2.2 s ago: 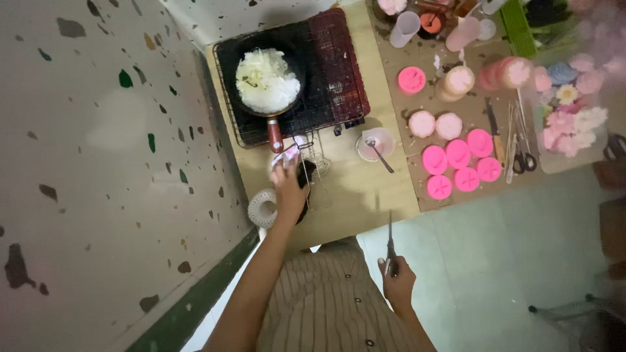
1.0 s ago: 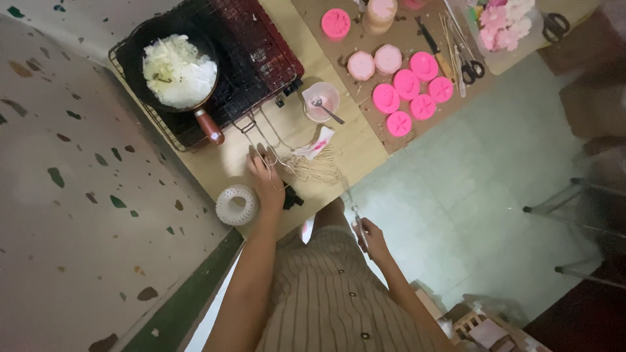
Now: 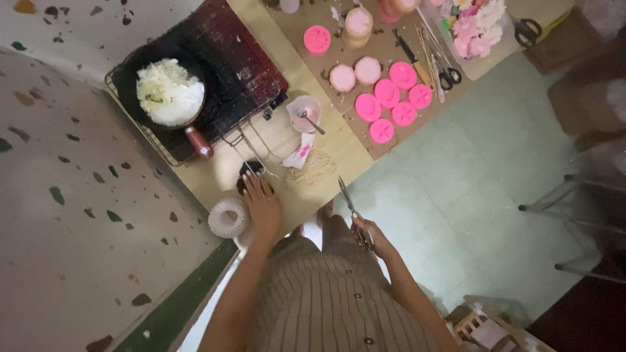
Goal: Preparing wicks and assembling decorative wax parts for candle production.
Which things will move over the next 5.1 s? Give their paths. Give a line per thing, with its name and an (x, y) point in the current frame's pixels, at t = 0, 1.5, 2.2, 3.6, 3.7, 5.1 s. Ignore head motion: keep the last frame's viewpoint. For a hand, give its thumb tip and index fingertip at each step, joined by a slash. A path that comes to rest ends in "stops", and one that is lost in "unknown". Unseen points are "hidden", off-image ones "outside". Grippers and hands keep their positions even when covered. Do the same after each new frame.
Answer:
large silver scissors: (354, 214) (359, 203) (349, 187) (344, 194) (346, 193) (350, 196)
black cloth: (249, 174) (265, 192) stops
bundle of wick strings: (313, 170) (316, 168) (316, 174) (293, 187) (294, 186) (306, 178)
left hand: (273, 197)/(260, 176) (320, 153)/(320, 148) (332, 157)/(331, 154) (330, 165)/(329, 164) stops
right hand: (354, 216)/(353, 232) (359, 211)/(356, 220) (345, 198)/(352, 201) (341, 199)/(346, 214) (346, 198)/(349, 213) (345, 202)/(354, 216)

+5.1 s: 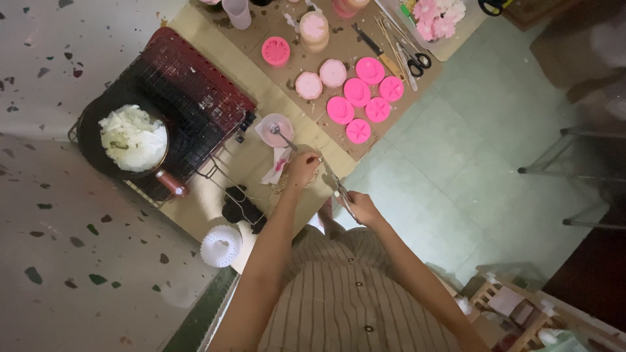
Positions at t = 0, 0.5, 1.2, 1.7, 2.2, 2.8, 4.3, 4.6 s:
bundle of wick strings: (295, 178) (293, 180) (293, 184) (305, 184) (307, 181) (309, 182) (307, 183) (313, 183)
left hand: (319, 160)/(318, 158) (319, 160)/(318, 158) (316, 158)/(318, 155) (315, 156)/(310, 143) (311, 161)/(315, 155) (313, 163)/(312, 155) (316, 160)/(317, 156) (311, 161)/(311, 155)

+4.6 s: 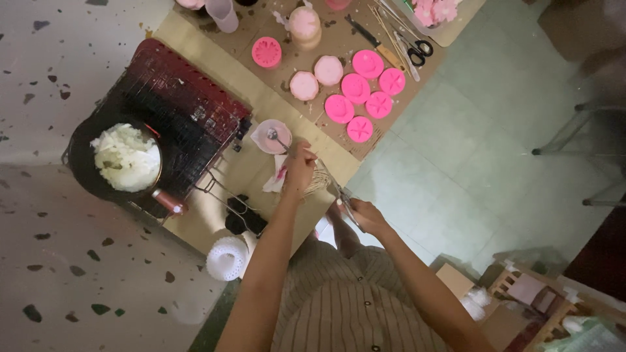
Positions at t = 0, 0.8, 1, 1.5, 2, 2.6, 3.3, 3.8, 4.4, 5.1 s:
left hand: (311, 159)/(310, 152) (314, 166)/(315, 162) (315, 165)/(316, 162) (317, 168)/(318, 162) (316, 165)/(315, 160) (313, 165)/(312, 160) (319, 163)/(319, 161) (314, 163)/(316, 161) (312, 162)/(317, 158) (309, 163)/(311, 159)
right hand: (339, 205)/(348, 211) (335, 202)/(345, 211) (334, 201)/(345, 212) (326, 195)/(341, 211) (328, 195)/(341, 207) (335, 203)/(347, 213) (331, 197)/(343, 210) stops

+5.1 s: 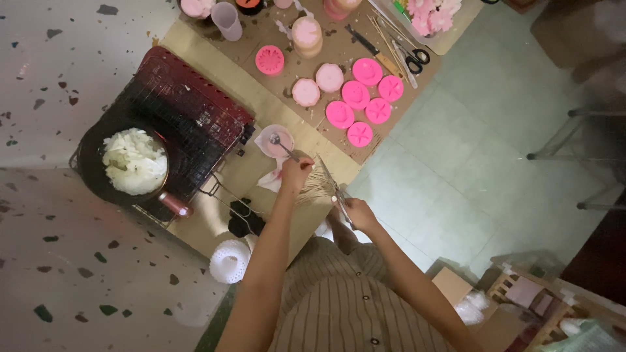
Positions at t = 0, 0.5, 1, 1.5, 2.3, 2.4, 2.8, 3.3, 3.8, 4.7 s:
large silver scissors: (338, 195) (334, 193) (332, 190) (335, 191) (341, 197) (341, 196) (341, 195) (333, 190) (330, 190) (351, 194)
left hand: (310, 166)/(312, 162) (313, 164)/(314, 161) (315, 164)/(316, 162) (313, 165)/(316, 162) (314, 167)/(310, 156) (313, 165)/(310, 154) (312, 164)/(307, 153) (317, 165)/(311, 152) (316, 163)/(312, 155) (323, 202)/(313, 171)
right hand: (332, 200)/(347, 215) (328, 199)/(340, 211) (326, 194)/(336, 208) (330, 196)/(340, 212) (337, 206)/(349, 217) (338, 204)/(347, 216) (336, 201)/(346, 212) (327, 193)/(337, 205) (325, 194)/(335, 212) (348, 202)/(352, 218)

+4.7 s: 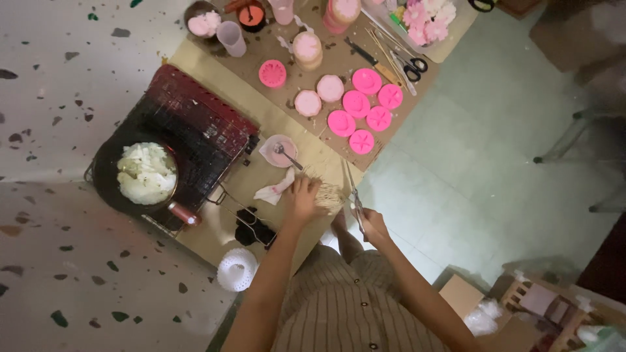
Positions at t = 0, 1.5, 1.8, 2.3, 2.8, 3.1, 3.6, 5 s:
large silver scissors: (356, 200) (313, 200) stops
bundle of wick strings: (325, 197) (285, 207) stops
metal spoon: (289, 156) (289, 156) (289, 156) (286, 158) (156, 182) (111, 212) (97, 208) (87, 191)
left hand: (328, 208)/(318, 178) (311, 235)/(299, 221) (311, 260)/(310, 247) (237, 233)/(241, 234) (216, 225)/(221, 218) (203, 231)/(204, 225) (187, 230)/(189, 225) (194, 220)/(195, 219)
right hand: (353, 208)/(357, 223) (310, 219)/(325, 212) (316, 218)/(325, 207) (295, 159)/(293, 152) (205, 184)/(190, 175) (156, 206)/(144, 204) (130, 199)/(123, 194) (128, 185)/(116, 183)

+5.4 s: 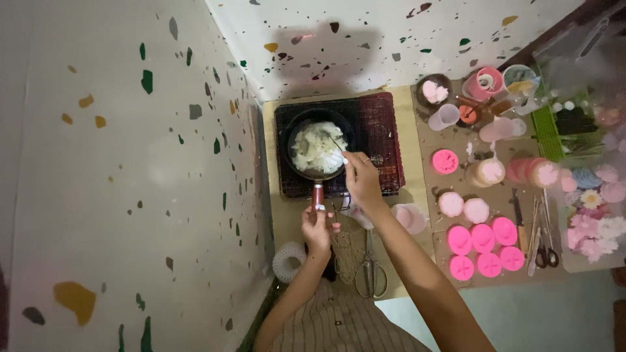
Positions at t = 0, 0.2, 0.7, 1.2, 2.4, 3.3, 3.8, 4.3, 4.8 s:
metal spoon: (335, 144) (337, 144) (341, 150) (346, 162) (326, 152) (328, 151) (337, 166) (340, 169) (331, 168)
right hand: (347, 163)/(344, 154) (349, 163)/(344, 155) (354, 165)/(350, 156) (359, 169)/(355, 164) (339, 173)/(335, 164) (340, 169)/(336, 163) (351, 177)/(346, 170) (355, 181)/(351, 173) (347, 187)/(342, 180)

